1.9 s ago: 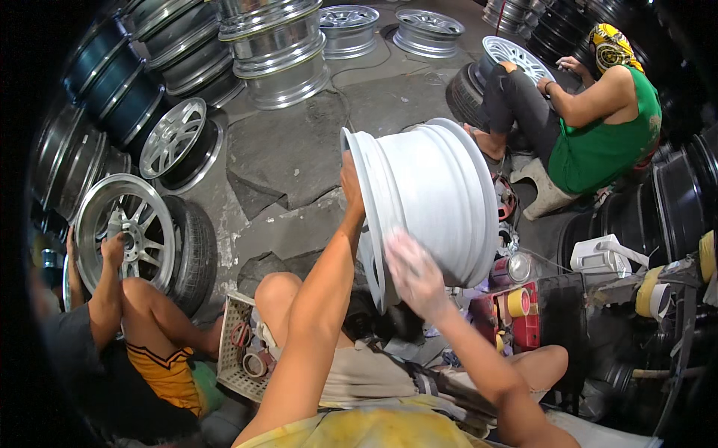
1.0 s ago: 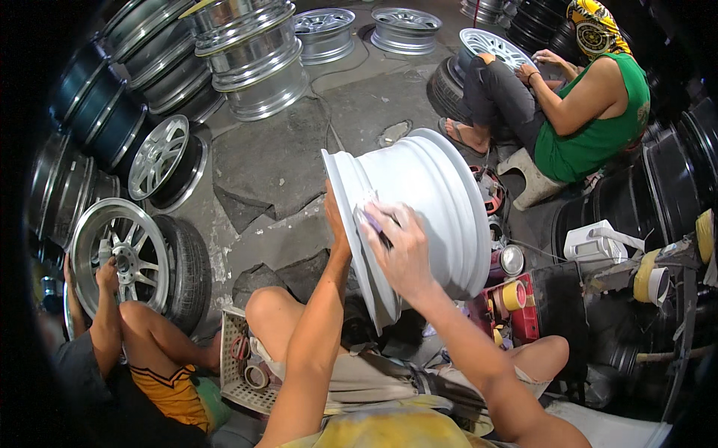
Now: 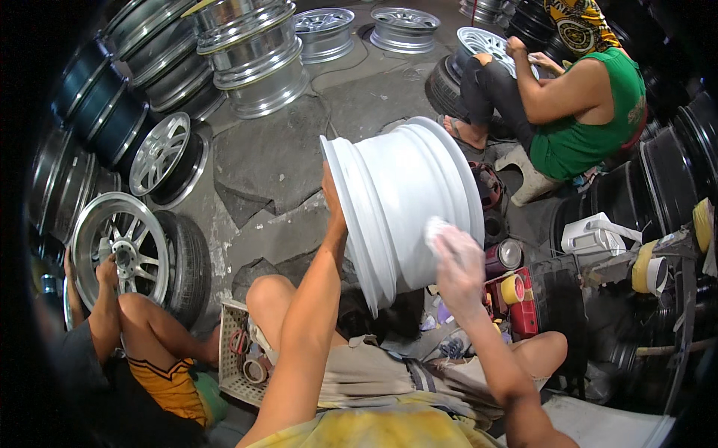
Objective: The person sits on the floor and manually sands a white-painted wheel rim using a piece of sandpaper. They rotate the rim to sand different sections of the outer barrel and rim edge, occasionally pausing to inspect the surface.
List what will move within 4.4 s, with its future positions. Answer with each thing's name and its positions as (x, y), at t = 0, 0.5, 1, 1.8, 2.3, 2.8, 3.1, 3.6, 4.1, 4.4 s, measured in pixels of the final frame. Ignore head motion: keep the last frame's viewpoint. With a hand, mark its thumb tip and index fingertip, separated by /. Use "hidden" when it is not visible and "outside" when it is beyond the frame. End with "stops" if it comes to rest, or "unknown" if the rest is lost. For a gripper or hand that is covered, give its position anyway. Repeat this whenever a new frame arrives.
white-painted wheel rim: (403, 208) (402, 211) (403, 213) (402, 202) (404, 213) (402, 190) (391, 187) (398, 210) (400, 202) (399, 203)
small purple sandpaper piece: (434, 231) (369, 177) (399, 144) (468, 224) (433, 128) (475, 278) (461, 245) (401, 164) (380, 179) (348, 170)
left hand: (344, 161)/(353, 159) (345, 168)/(352, 166) (348, 169)/(354, 166) (345, 150)/(349, 148) (351, 169)/(353, 164) (342, 236)/(352, 243) (351, 239)/(355, 252) (340, 181)/(341, 200) (339, 175)/(344, 189) (328, 175)/(341, 182)
right hand: (440, 256)/(433, 241) (377, 190)/(368, 173) (412, 165)/(398, 153) (480, 233)/(467, 217) (454, 137)/(442, 137) (484, 263)/(480, 249) (462, 250)/(458, 241) (406, 176)/(406, 164) (375, 195)/(375, 177) (352, 190)/(351, 181)

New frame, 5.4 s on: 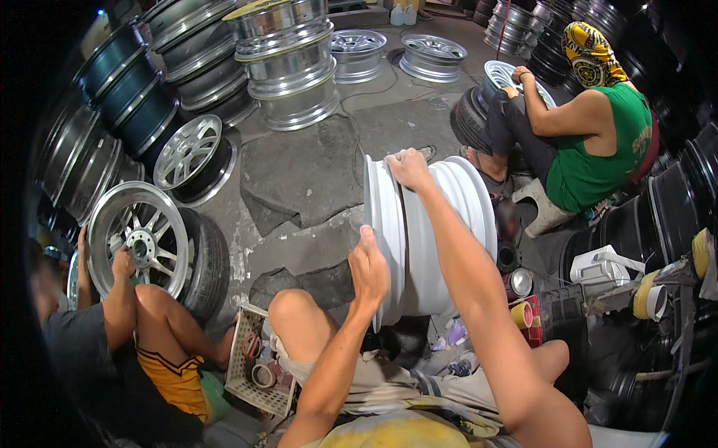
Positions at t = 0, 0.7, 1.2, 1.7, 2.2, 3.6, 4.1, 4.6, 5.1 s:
white-painted wheel rim: (430, 237) (411, 230) (417, 233) (427, 235) (429, 239) (421, 235) (427, 244) (420, 244) (419, 236)
small purple sandpaper piece: (392, 160) (375, 211) (361, 181) (370, 156) (406, 169) (447, 171) (452, 161) (456, 177) (469, 222)
left hand: (365, 224)/(379, 242) (343, 211)/(367, 234) (336, 223)/(371, 229) (355, 236)/(371, 252) (381, 192)/(368, 205) (392, 192)/(358, 193) (399, 212)/(367, 210) (392, 215)/(360, 214) (389, 200)/(359, 202)
right hand: (388, 159)/(397, 169) (377, 222)/(374, 211) (365, 194)/(363, 182) (367, 156)/(369, 159) (397, 179)/(398, 179) (444, 187)/(446, 178) (447, 166)/(454, 166) (460, 192)/(457, 183) (471, 237)/(470, 223)

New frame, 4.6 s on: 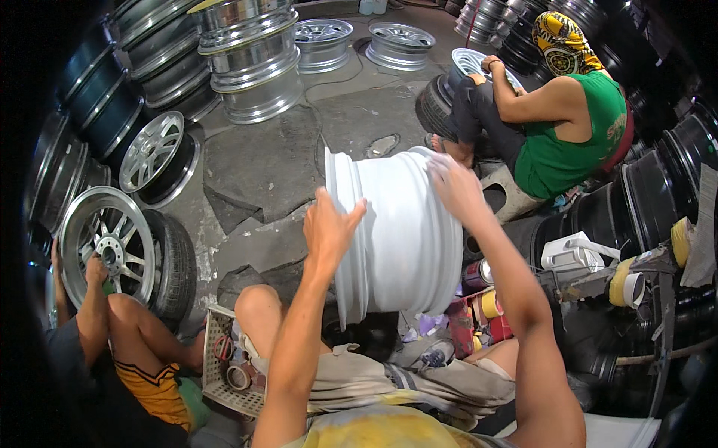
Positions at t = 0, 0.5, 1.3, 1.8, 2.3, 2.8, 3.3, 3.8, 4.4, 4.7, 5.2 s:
white-painted wheel rim: (394, 233) (392, 225) (390, 234) (391, 225) (393, 224) (400, 223) (402, 217) (400, 217) (390, 210) (385, 216) (392, 207)
small purple sandpaper piece: (433, 164) (446, 211) (439, 175) (445, 226) (421, 169) (410, 149) (401, 147) (380, 165) (415, 260) (345, 180) (360, 287)
left hand: (364, 202)/(331, 202) (361, 187)/(329, 188) (367, 208)/(334, 210) (364, 185)/(332, 189) (362, 174)/(330, 175) (370, 162)/(340, 167) (358, 151)/(340, 161) (340, 144)/(334, 159) (331, 129)/(327, 146) (321, 134)/(324, 153) (331, 120)/(330, 139)
right hand: (436, 179)/(434, 170) (447, 227)/(446, 213) (437, 185)/(440, 176) (446, 245)/(442, 227) (419, 182)/(420, 173) (407, 156)/(410, 153) (393, 157)/(395, 151) (377, 177)/(375, 165) (404, 282)/(403, 266) (344, 192)/(344, 180) (365, 300)/(360, 287)

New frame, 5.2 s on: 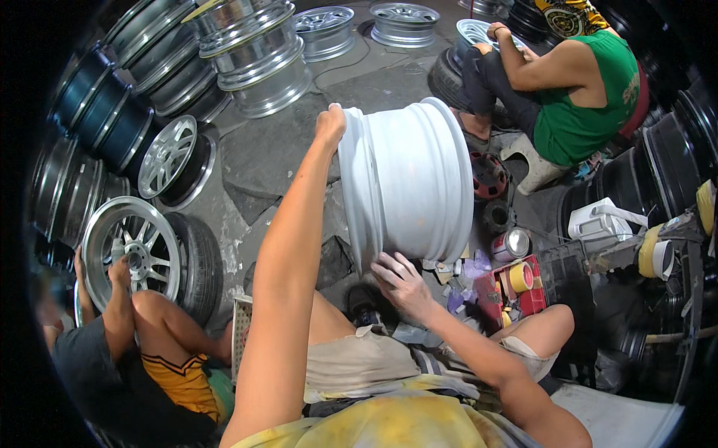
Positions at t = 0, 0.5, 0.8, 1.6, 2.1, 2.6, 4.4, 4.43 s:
white-painted wheel rim: (405, 183) (405, 182) (398, 178) (396, 170) (399, 171) (400, 183) (415, 201) (400, 197)
small purple sandpaper piece: (377, 267) (361, 149) (369, 110) (368, 106) (409, 122) (396, 159) (436, 116) (428, 125)
left hand: (331, 103)/(335, 122) (334, 103)/(333, 119) (344, 112)/(332, 122) (358, 209)/(353, 208) (343, 113)/(335, 125) (364, 148)/(338, 157) (378, 190)/(356, 192) (372, 185)/(349, 188)
right hand: (384, 279)/(377, 266) (360, 164)/(359, 150) (364, 113)/(365, 113) (367, 116)/(369, 114) (408, 134)/(406, 124) (406, 159)/(403, 142) (431, 126)/(436, 128) (431, 132)/(434, 130)

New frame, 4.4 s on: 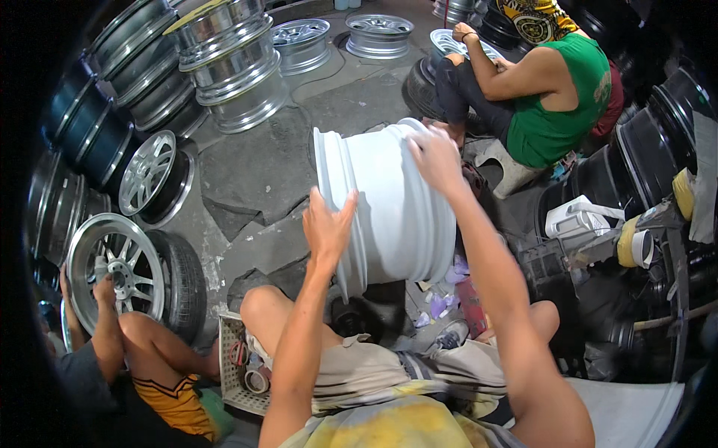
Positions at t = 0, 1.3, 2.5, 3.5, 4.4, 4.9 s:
white-painted wheel rim: (386, 206) (395, 193) (382, 190) (398, 197) (385, 195) (389, 197)
small purple sandpaper piece: (413, 134) (409, 112) (409, 184) (361, 122) (362, 198) (357, 165)
left hand: (359, 194)/(336, 197) (360, 159)/(333, 165) (348, 156)/(325, 163) (341, 166)/(342, 177) (325, 160)/(332, 177) (328, 169)/(330, 184)
right hand: (415, 141)/(419, 139) (404, 119)/(410, 116) (408, 196)/(406, 182) (358, 125)/(360, 129) (361, 197)/(362, 193) (352, 173)/(354, 175)

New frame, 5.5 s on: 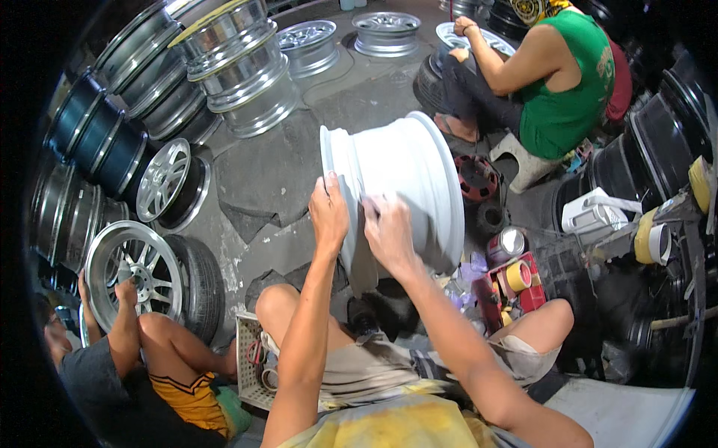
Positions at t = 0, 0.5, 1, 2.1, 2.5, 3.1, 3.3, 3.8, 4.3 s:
white-painted wheel rim: (393, 199) (391, 198) (390, 192) (409, 197) (406, 204) (403, 193) (406, 196) (423, 206) (419, 207)
small purple sandpaper piece: (368, 204) (396, 226) (383, 226) hidden hidden hidden hidden hidden (470, 294)
left hand: (333, 175)/(337, 189) (329, 167)/(335, 180) (327, 153)/(333, 166) (356, 201)/(350, 204) (327, 159)/(314, 157) (343, 122)/(343, 127) (340, 131)/(343, 136) (368, 142)/(362, 144) (367, 147)/(359, 150)
right hand: (368, 199)/(368, 197) (405, 232)/(393, 218) (395, 228)/(383, 227) (443, 369)/(439, 364) (441, 370)/(438, 367) (432, 369)/(430, 368) (435, 366)/(432, 366) (434, 367)/(435, 367) (452, 306)/(461, 300)

